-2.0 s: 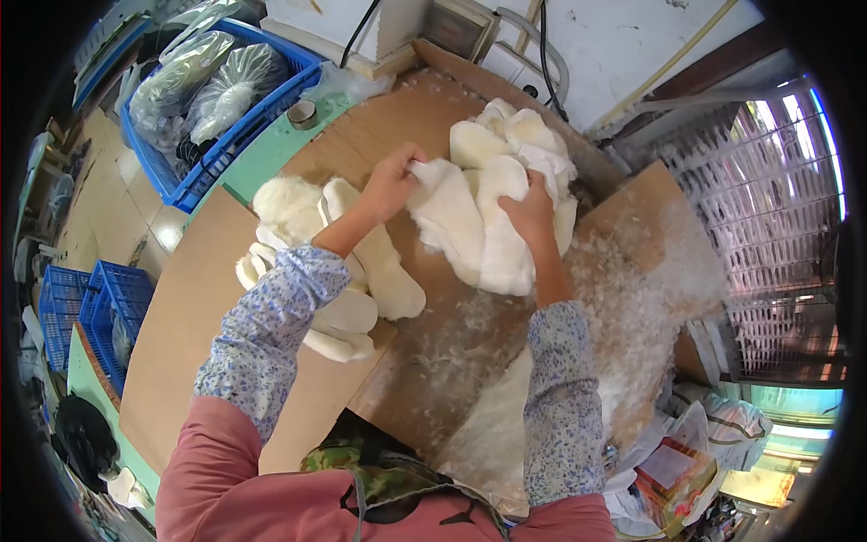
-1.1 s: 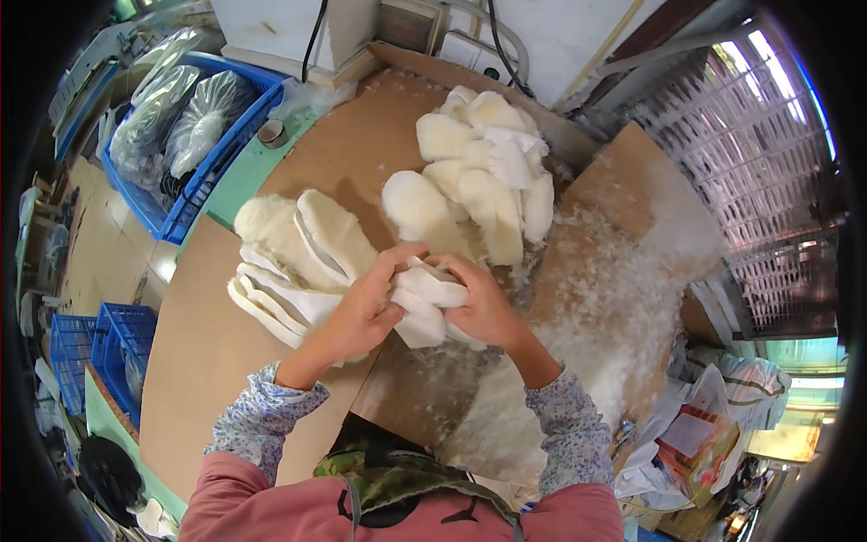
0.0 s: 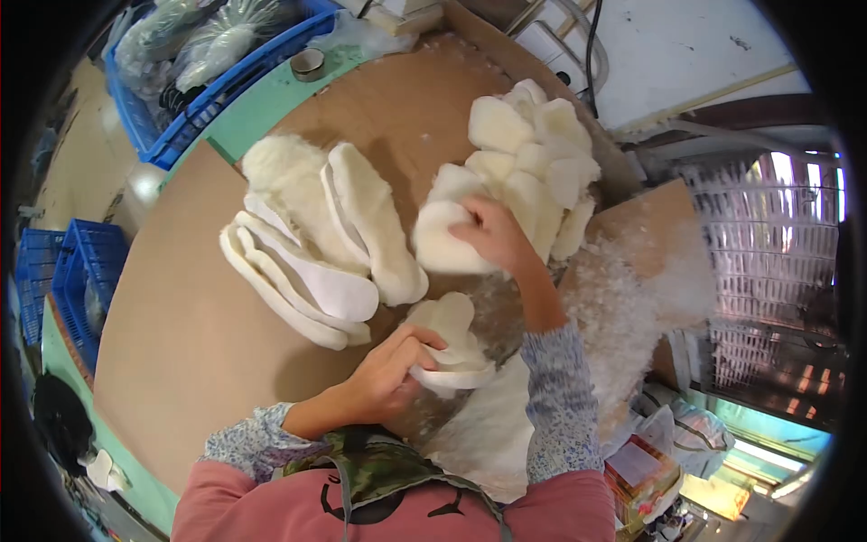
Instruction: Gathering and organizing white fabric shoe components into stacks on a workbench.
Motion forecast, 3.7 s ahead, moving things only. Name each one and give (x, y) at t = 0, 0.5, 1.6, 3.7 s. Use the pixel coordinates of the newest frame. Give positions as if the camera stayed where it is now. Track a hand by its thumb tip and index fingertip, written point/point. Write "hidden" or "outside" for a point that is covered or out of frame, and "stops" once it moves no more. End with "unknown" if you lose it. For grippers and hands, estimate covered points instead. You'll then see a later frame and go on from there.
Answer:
bunch of white fleece insoles: (450, 347) (450, 360) (446, 368) outside
bunch of white fleece insoles: (531, 210) (524, 258) (524, 321) (665, 509)
white fleece insole: (447, 228) (443, 189) stops
left hand: (417, 374)/(431, 365) (419, 386)/(443, 377) (418, 391)/(440, 382) (698, 63)/(683, 60)
right hand: (458, 230)/(458, 206) (528, 222)/(522, 203) (545, 336)/(537, 315) (657, 479)/(659, 474)

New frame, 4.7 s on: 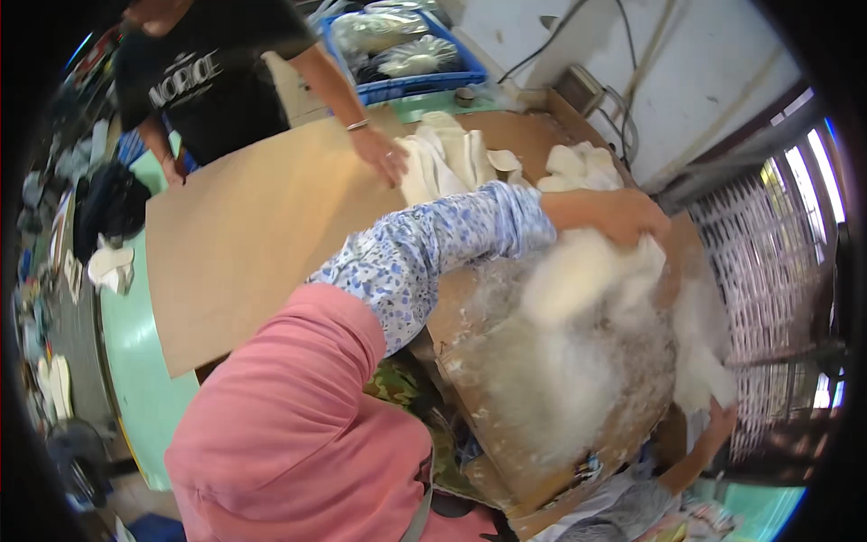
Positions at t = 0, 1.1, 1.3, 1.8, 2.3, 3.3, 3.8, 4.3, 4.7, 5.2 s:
bunch of white fleece insoles: (589, 271) (598, 90) (674, 108) (647, 70) (660, 369) (485, 211) (455, 173) stops
bunch of white fleece insoles: (702, 359) (734, 414) (754, 481) (730, 523) (682, 430) (528, 224) (473, 210) (485, 229) stops
white fleece insole: (507, 165) (507, 165) (507, 165) (507, 165) (507, 165) (507, 165) (507, 165) (538, 212) (574, 279) (559, 276)
left hand: (641, 236)/(661, 231) (616, 37)/(627, 35) (702, 153)/(700, 141) (681, 152)/(686, 144) (688, 358)/(699, 367) (495, 158)/(507, 150) (470, 137)/(486, 126) (482, 159)/(499, 156) (567, 185)/(576, 184) (583, 194)/(587, 191)
right hand: (719, 414)/(728, 401) (753, 433)/(764, 427) (753, 427)/(762, 419) (740, 480)/(746, 480) (717, 435)/(723, 427) (545, 164)/(535, 165) (487, 190)/(513, 176) (565, 180)/(568, 180) (607, 236)/(604, 235) (596, 230)/(597, 228)

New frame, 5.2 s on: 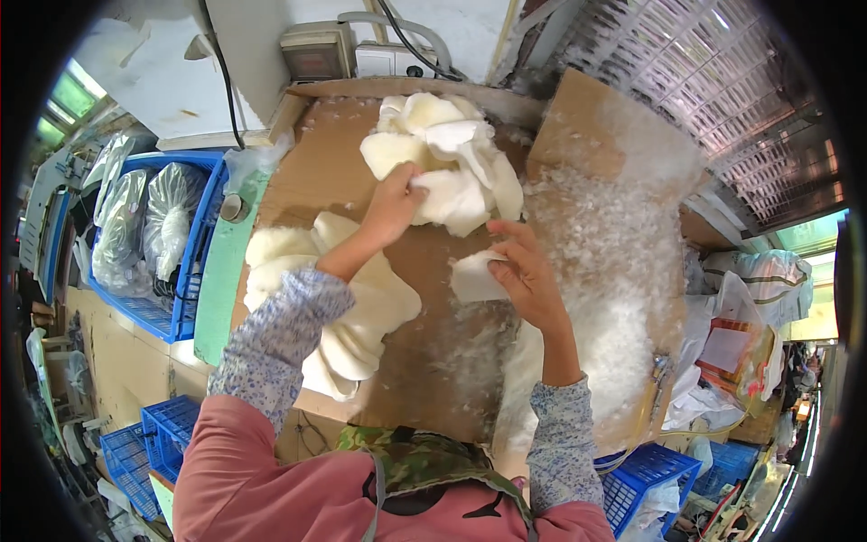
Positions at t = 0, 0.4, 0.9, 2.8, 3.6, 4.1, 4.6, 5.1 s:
white fleece insole: (481, 275) (421, 294) hidden hidden hidden hidden hidden hidden
stack of white fleece insoles: (447, 198) (418, 284) (414, 306) (527, 301) (470, 298) (441, 332) (451, 345) (436, 317)
curled white fleece insole: (507, 187) (507, 187) (518, 173) hidden (497, 196) (497, 196) (497, 196) (483, 182)
left hand: (416, 193)/(415, 181) (404, 286)/(411, 247) (394, 308)/(407, 283) (504, 289)/(546, 257) (449, 304)/(467, 265) (418, 345)/(439, 312) (420, 373)/(450, 342) (407, 343)/(417, 314)
right hand: (487, 263)/(484, 253) (427, 279)/(424, 265) (521, 175)/(530, 156) (592, 199)/(579, 193) (586, 190)/(588, 168) (454, 295)/(455, 296) (412, 215)/(400, 194) (502, 149)/(491, 141)

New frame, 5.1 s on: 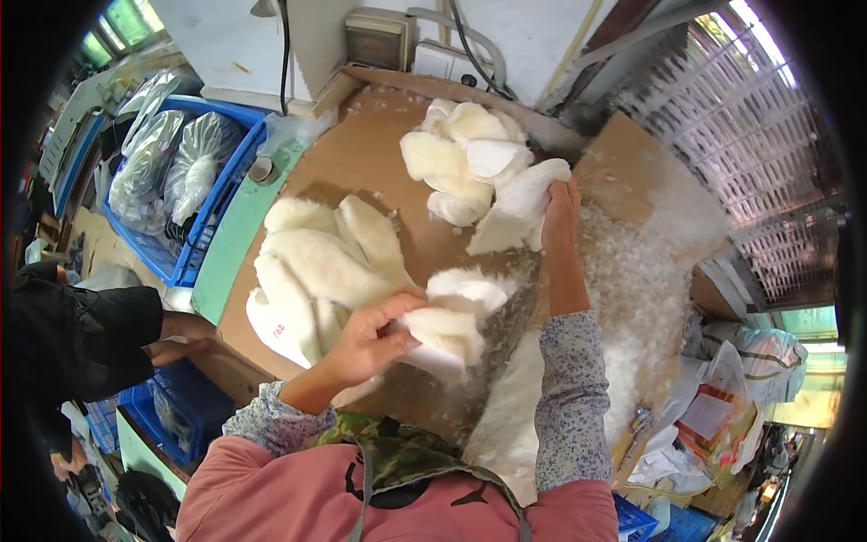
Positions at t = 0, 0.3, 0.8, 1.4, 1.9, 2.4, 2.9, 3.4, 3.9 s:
stack of white fleece insoles: (450, 325) (451, 294) (442, 315) (430, 337) (440, 340) (447, 346) (448, 359) (523, 297) (553, 374)
bunch of cream fleece insoles: hidden hidden hidden hidden hidden (498, 224) (536, 193) (562, 261) (619, 369)
curled white fleece insole: (522, 206) (481, 222) (522, 266) (524, 225) (521, 247) hidden hidden hidden hidden
left hand: (415, 343)/(433, 317) (428, 295)/(445, 266) (421, 306)/(456, 278) (380, 337)/(410, 320) (387, 344)/(428, 332) (420, 346)/(457, 332) (439, 358)/(467, 344) (506, 286)/(533, 269) (585, 375)/(612, 375)
right hand: (549, 180)/(540, 169) (508, 206)/(497, 203) (533, 240)/(543, 232) (547, 228)/(562, 227) (523, 216)/(515, 203) (493, 177)/(490, 172) (564, 158)/(564, 148) (600, 245)/(593, 220) (660, 311)/(636, 274)

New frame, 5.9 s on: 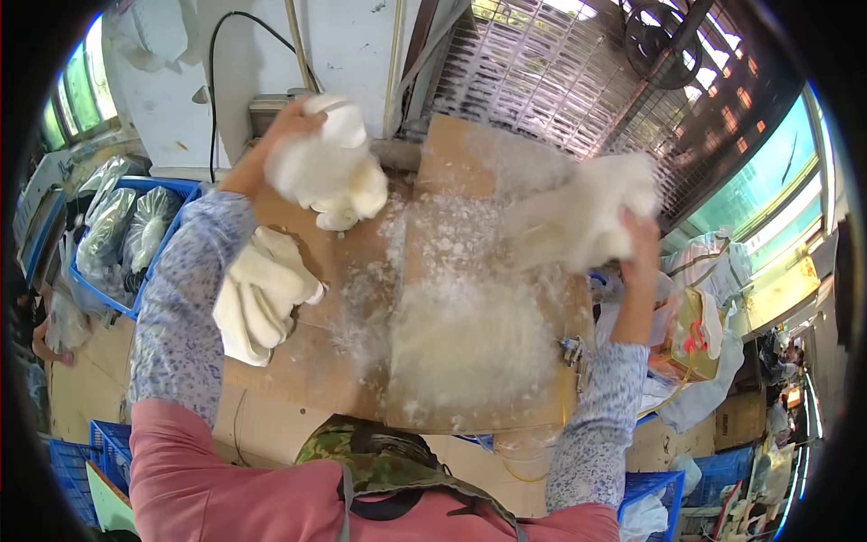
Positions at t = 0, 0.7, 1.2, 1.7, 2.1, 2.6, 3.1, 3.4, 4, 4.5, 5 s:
stack of white fleece insoles: (320, 149) (411, 101) (291, 195) (232, 300) (243, 287) (253, 295) (253, 295) (253, 295) (253, 295) (248, 284) (250, 283)
bunch of cream fleece insoles: (589, 214) (577, 184) (462, 163) (405, 269) (274, 275) (274, 253) (274, 253) (274, 253) (274, 253) (266, 255) (273, 270)
small white fleece piece: hidden hidden hidden (336, 277) (336, 277) (336, 277) (346, 262) (275, 172) (247, 161) hidden hidden
left hand: (365, 111)/(369, 102) (372, 112)/(386, 95) (286, 143)/(295, 119) (206, 255)/(210, 225) (217, 252)/(209, 233) (261, 285)/(270, 267) (254, 282)/(269, 265) (253, 279)/(265, 256) (255, 258)/(250, 233) (216, 249)/(219, 227) (293, 195)/(303, 176)
right hand: (632, 213)/(618, 197) (581, 190)/(575, 178) (519, 173)/(516, 158) (417, 214)/(420, 200) (264, 232)/(254, 222) (323, 234)/(332, 223) (355, 258)/(359, 248) (290, 180)/(293, 172) (271, 165)/(267, 151) (295, 297)/(280, 295) (368, 159)/(364, 145)

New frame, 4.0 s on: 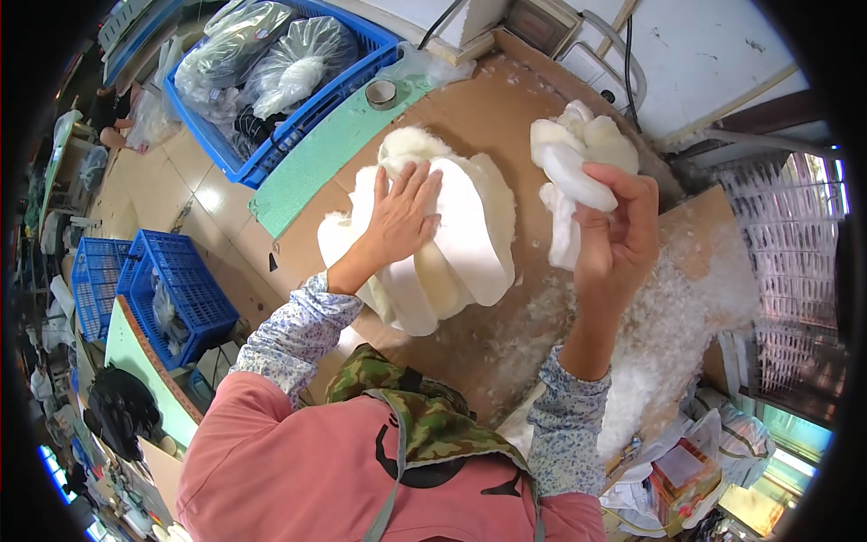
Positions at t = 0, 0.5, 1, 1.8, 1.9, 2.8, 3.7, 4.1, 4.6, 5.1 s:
stack of white fleece insoles: (404, 264) (408, 244) stops
bunch of cream fleece insoles: (467, 230) (453, 228) (448, 248) stops
small stack of fleece insoles: hidden (569, 162) (569, 162) (573, 158) (566, 163) (561, 183) (546, 178) (540, 175) (555, 167) (576, 214)
cream fleece insole: hidden hidden hidden hidden hidden hidden (609, 177) (598, 254) (592, 251) (616, 221)
left hand: (431, 216)/(437, 178) (378, 184)/(393, 152) (510, 146)/(529, 123) (565, 151)/(570, 148) (563, 158)/(571, 155) (545, 182)/(561, 167) (536, 162)/(551, 155) (527, 150)/(538, 140) (543, 145)/(555, 134) (549, 198)/(578, 204)
right hand: (580, 192)/(591, 169) (474, 310)/(460, 306) (615, 157)/(618, 137) (604, 200)/(600, 186) (590, 182)/(588, 169) (581, 198)/(582, 185) (630, 175)/(631, 164) (603, 287)/(600, 278) (595, 253)/(598, 242) (615, 220)/(621, 221)

